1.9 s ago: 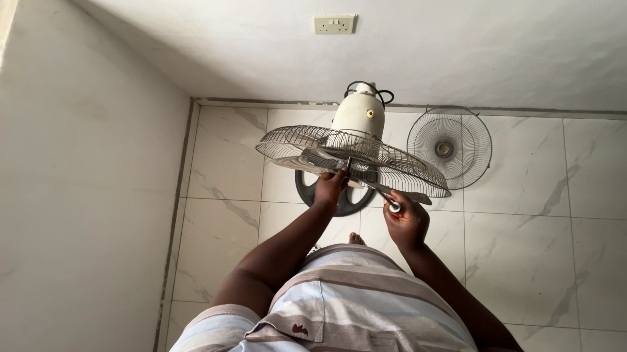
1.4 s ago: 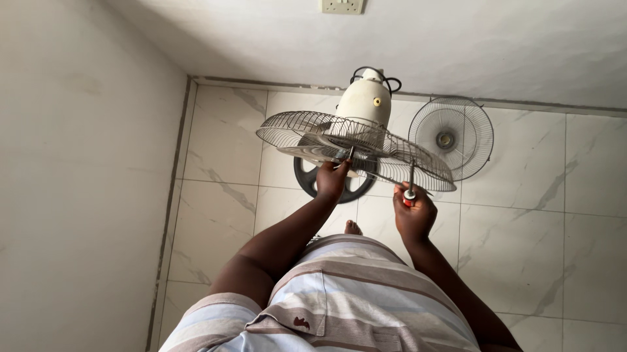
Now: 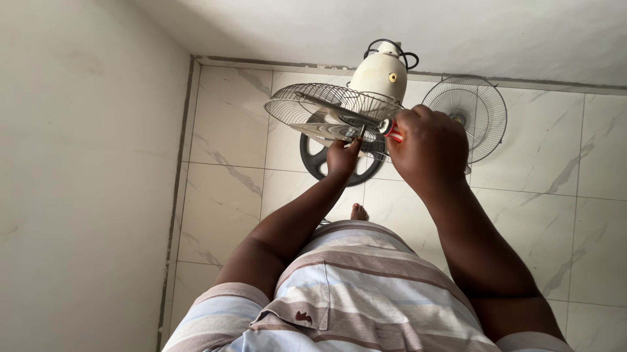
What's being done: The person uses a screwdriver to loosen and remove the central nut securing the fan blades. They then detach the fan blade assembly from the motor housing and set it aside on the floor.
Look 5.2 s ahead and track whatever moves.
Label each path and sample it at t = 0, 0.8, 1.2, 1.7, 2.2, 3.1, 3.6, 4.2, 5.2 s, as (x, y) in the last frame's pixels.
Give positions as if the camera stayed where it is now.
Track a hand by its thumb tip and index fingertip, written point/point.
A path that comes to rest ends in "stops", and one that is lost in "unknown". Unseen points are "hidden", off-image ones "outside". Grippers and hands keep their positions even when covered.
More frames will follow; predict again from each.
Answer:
three-blade metal fan propeller: (358, 143) (349, 147) (349, 146) (345, 153) (356, 165) (388, 175) (413, 192) (507, 228) (543, 181)
screwdriver with stars-and-stripes handle: (380, 125) (380, 116) (396, 117) (433, 190) (449, 201) (488, 237) (494, 272) (570, 321) (605, 264)
left hand: (361, 138)/(354, 143) (348, 143)/(348, 151) (347, 140)/(346, 150) (352, 148)/(347, 161) (372, 159)/(356, 172) (289, 149)/(289, 148) (309, 158)/(327, 165) (414, 187)/(419, 193) (457, 137)/(461, 146)
right hand: (389, 134)/(401, 128) (389, 124)/(399, 117) (389, 124)/(409, 117) (421, 201)/(425, 181) (438, 204)/(446, 200) (453, 240)/(465, 243) (460, 270)/(468, 273) (534, 312)/(536, 307) (573, 260)/(576, 256)

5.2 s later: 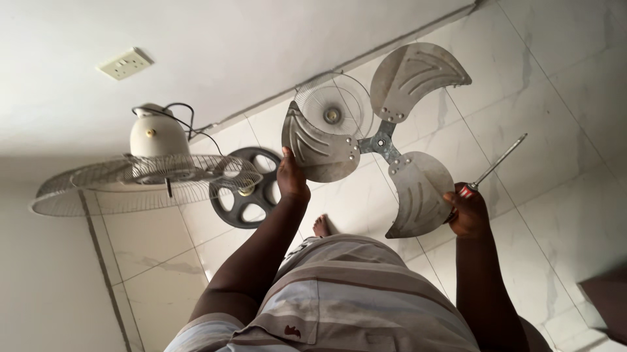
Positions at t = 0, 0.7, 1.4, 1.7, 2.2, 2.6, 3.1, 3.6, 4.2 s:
three-blade metal fan propeller: (381, 143) (391, 90) (384, 88) (376, 89) (368, 90) (365, 107) (365, 114) (368, 118) (350, 112)
screwdriver with stars-and-stripes handle: (476, 185) (488, 104) (467, 67) (445, 72) (416, 92) (401, 109) (397, 119) (402, 126) (395, 115)
left hand: (283, 147)/(301, 149) (302, 111)/(315, 110) (325, 120)/(332, 123) (331, 120)/(336, 125) (353, 133)/(356, 139) (356, 133)/(359, 140) (357, 136)/(360, 144) (358, 135)/(362, 142) (363, 127)/(366, 133)
right hand: (451, 195)/(453, 190) (469, 120)/(465, 115) (455, 83)/(452, 84) (433, 85)/(430, 87) (402, 98)/(402, 98) (388, 115)/(390, 113) (384, 122)/(387, 121) (390, 128)/(393, 127) (384, 121)/(382, 118)

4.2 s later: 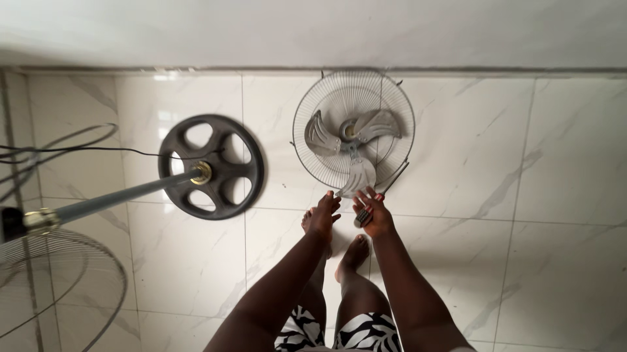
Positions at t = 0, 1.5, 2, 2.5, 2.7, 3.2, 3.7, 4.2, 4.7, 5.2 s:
screwdriver with stars-and-stripes handle: (383, 194) outside outside outside outside outside outside outside outside outside
left hand: (328, 193)/(332, 193) outside/(252, 332) outside outside outside outside outside outside outside outside
right hand: (363, 196)/(366, 184) outside outside outside outside outside outside outside outside outside

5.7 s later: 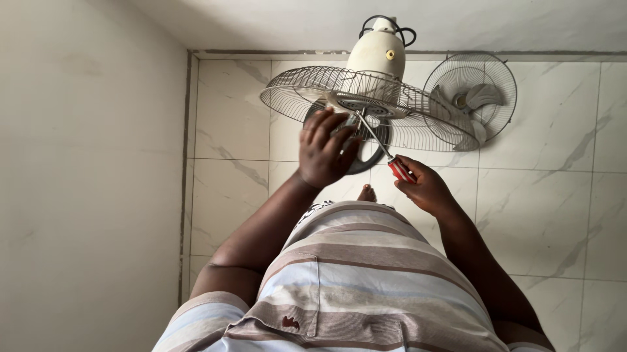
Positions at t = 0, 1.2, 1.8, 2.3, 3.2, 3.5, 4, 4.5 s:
screwdriver with stars-and-stripes handle: (390, 157) (374, 149) (370, 149) (371, 150) (369, 150) stops
left hand: (361, 139)/(355, 123) (329, 73)/(350, 52) (321, 74)/(343, 52) (321, 74)/(344, 53) (328, 75)/(342, 54) (326, 83)/(340, 57) (322, 85)/(337, 60) (320, 86)/(337, 61)
right hand: (395, 182)/(397, 157) (369, 176)/(386, 151) (368, 176)/(382, 151) (368, 176)/(383, 151) (365, 173)/(380, 155) (359, 169)/(373, 155) (370, 166)/(353, 159) (362, 167)/(370, 157)

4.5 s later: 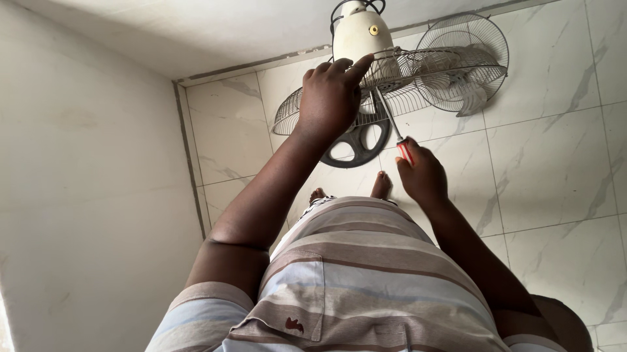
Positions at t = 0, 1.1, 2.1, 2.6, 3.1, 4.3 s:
screwdriver with stars-and-stripes handle: (400, 139) (391, 144) (385, 145) stops
left hand: (353, 84)/(368, 56) (386, 134)/(374, 121) (385, 130)/(386, 129) (383, 127)/(385, 127) stops
right hand: (401, 159)/(405, 146) (386, 163)/(393, 143) (391, 168)/(387, 160) (391, 176)/(393, 164) (390, 177)/(393, 163) (388, 177)/(388, 164)

